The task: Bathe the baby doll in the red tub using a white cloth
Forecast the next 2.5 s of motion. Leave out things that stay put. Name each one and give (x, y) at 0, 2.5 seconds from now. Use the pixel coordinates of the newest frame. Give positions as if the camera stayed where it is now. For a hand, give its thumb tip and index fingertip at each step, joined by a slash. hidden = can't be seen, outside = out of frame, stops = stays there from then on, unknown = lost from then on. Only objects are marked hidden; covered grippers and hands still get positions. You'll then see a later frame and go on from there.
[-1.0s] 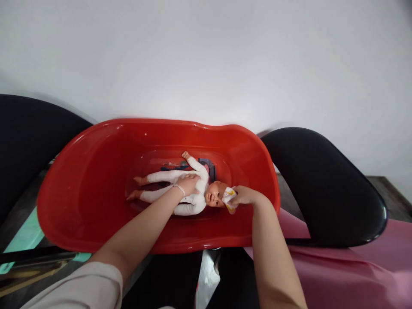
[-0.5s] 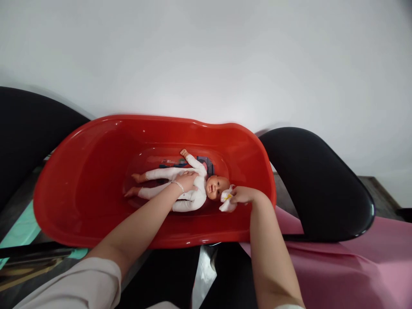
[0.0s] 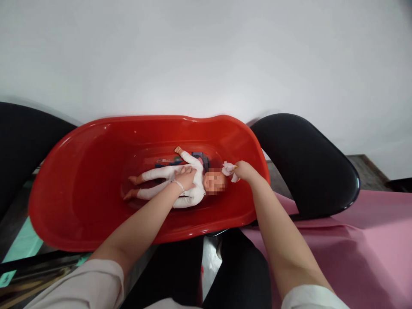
white cloth with yellow print: (230, 171) (188, 182)
right hand: (234, 179)/(234, 178) (224, 187)/(223, 168)

